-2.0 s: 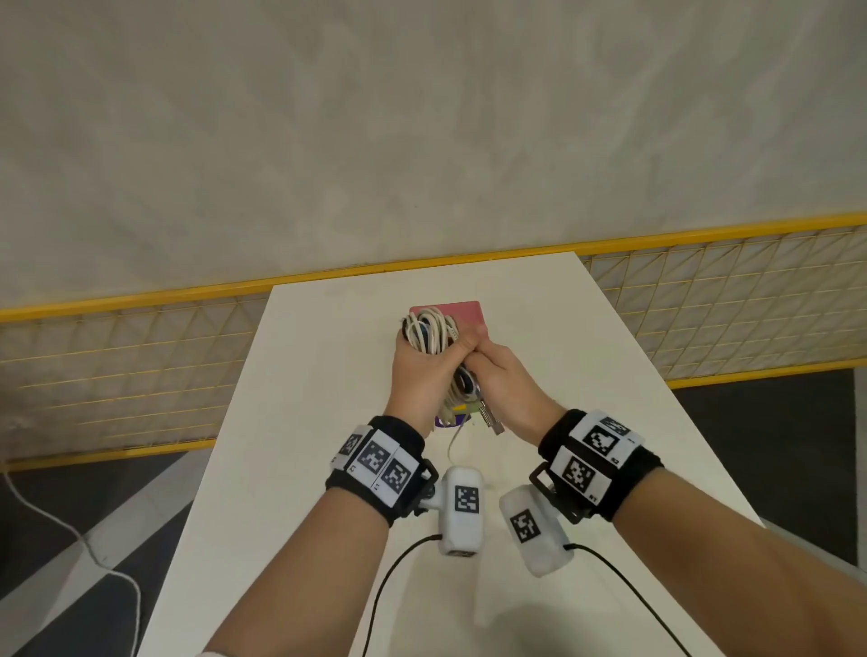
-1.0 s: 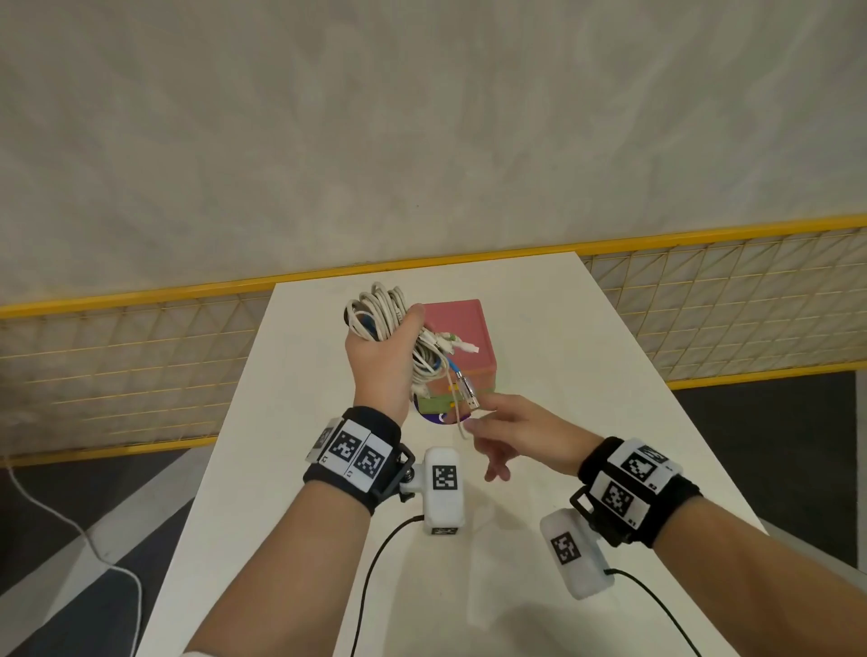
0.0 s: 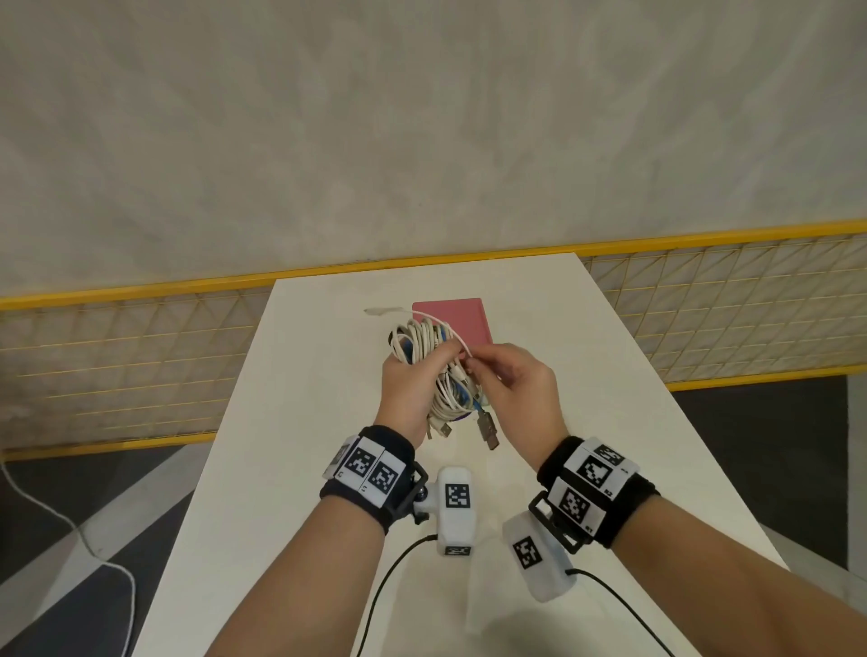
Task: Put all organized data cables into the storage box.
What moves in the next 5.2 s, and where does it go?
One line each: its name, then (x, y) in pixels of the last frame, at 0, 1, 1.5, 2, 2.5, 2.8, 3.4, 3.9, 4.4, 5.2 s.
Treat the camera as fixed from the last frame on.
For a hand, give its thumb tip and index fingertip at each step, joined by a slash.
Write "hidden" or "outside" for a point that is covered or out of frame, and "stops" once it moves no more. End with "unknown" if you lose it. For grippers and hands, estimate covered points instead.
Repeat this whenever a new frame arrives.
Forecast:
bundle of coiled white and blue data cables: (433, 366) (436, 371) (432, 376) (437, 368) (428, 394) (430, 394) (479, 415) (474, 408) stops
green drawer with yellow handle: (464, 392) (464, 392) (464, 392) (464, 392) (459, 399) (462, 417) (465, 427) stops
left hand: (458, 345)/(451, 344) (463, 363)/(454, 355) (461, 370)/(446, 351) (452, 394)/(443, 366) (424, 417)/(437, 350) (427, 417)/(437, 351) (473, 433)/(467, 422) (476, 439)/(459, 416) (475, 438)/(455, 412) (474, 442)/(447, 404)
right hand: (476, 363)/(464, 352) (493, 347)/(490, 344) (489, 403)/(453, 376) (503, 406)/(509, 382) (467, 415)/(481, 402) (485, 428)/(503, 422) (501, 422)/(498, 372) (487, 435)/(477, 416) (490, 433)/(477, 390) (495, 436)/(471, 401)

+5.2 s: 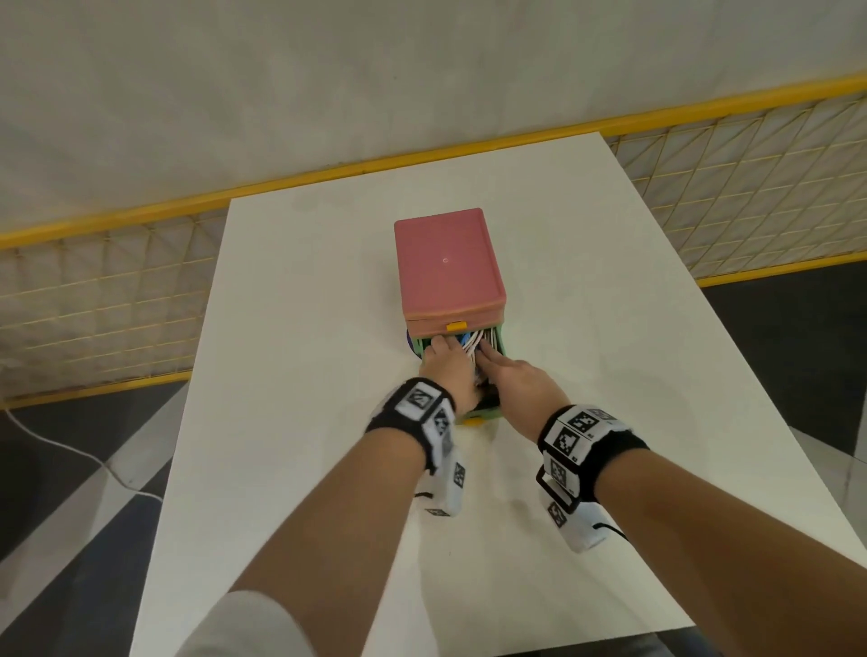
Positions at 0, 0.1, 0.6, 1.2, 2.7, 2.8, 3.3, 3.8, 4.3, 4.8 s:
bundle of coiled white and blue data cables: (473, 350) (468, 362) (465, 366) (460, 366) (463, 346) (464, 344) (462, 339) (463, 343) (464, 346) (465, 350)
green drawer with yellow handle: (470, 378) (470, 378) (470, 378) (470, 378) (463, 358) (463, 358) (464, 348) (460, 344) (462, 355) (467, 361)
left hand: (479, 388)/(445, 345) (478, 409)/(453, 358) (462, 377)/(459, 378) (425, 386)/(444, 367) (418, 342)/(431, 284) (420, 343)/(431, 286) (413, 345)/(432, 287) (413, 347)/(433, 288) (404, 347)/(434, 289) (418, 336)/(438, 296)
right hand: (504, 383)/(474, 342) (504, 385)/(475, 345) (499, 399)/(475, 363) (467, 415)/(464, 355) (481, 372)/(461, 367) (480, 371)/(456, 359) (479, 381)/(458, 364) (450, 348)/(512, 277) (470, 362)/(486, 319) (462, 389)/(436, 360)

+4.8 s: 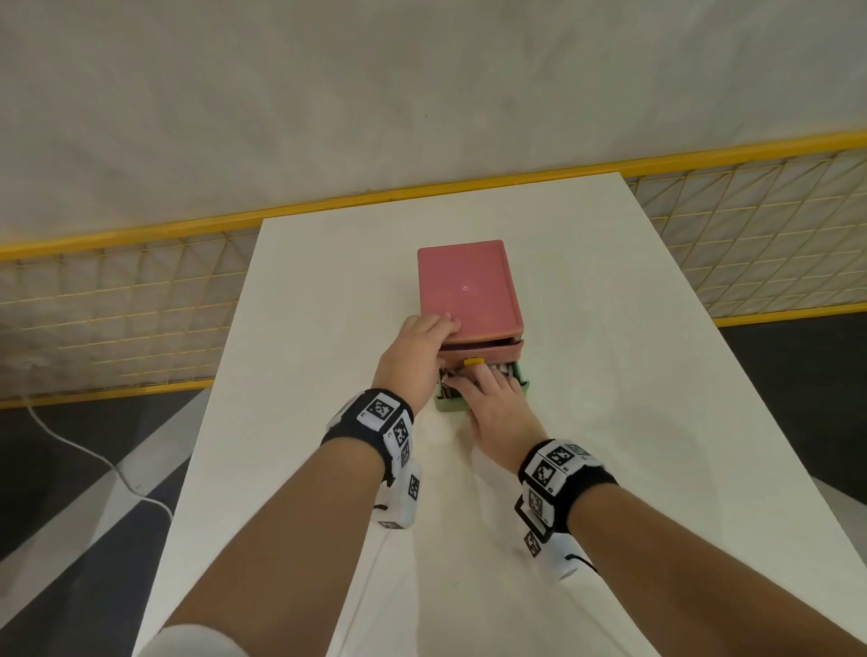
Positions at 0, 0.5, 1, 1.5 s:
left hand: (436, 360)/(457, 322) (476, 361)/(462, 335) (452, 348)/(456, 331) (450, 343)/(458, 333)
right hand: (476, 415)/(451, 384) (471, 406)/(449, 385) (475, 408)/(456, 380) (473, 396)/(445, 367)

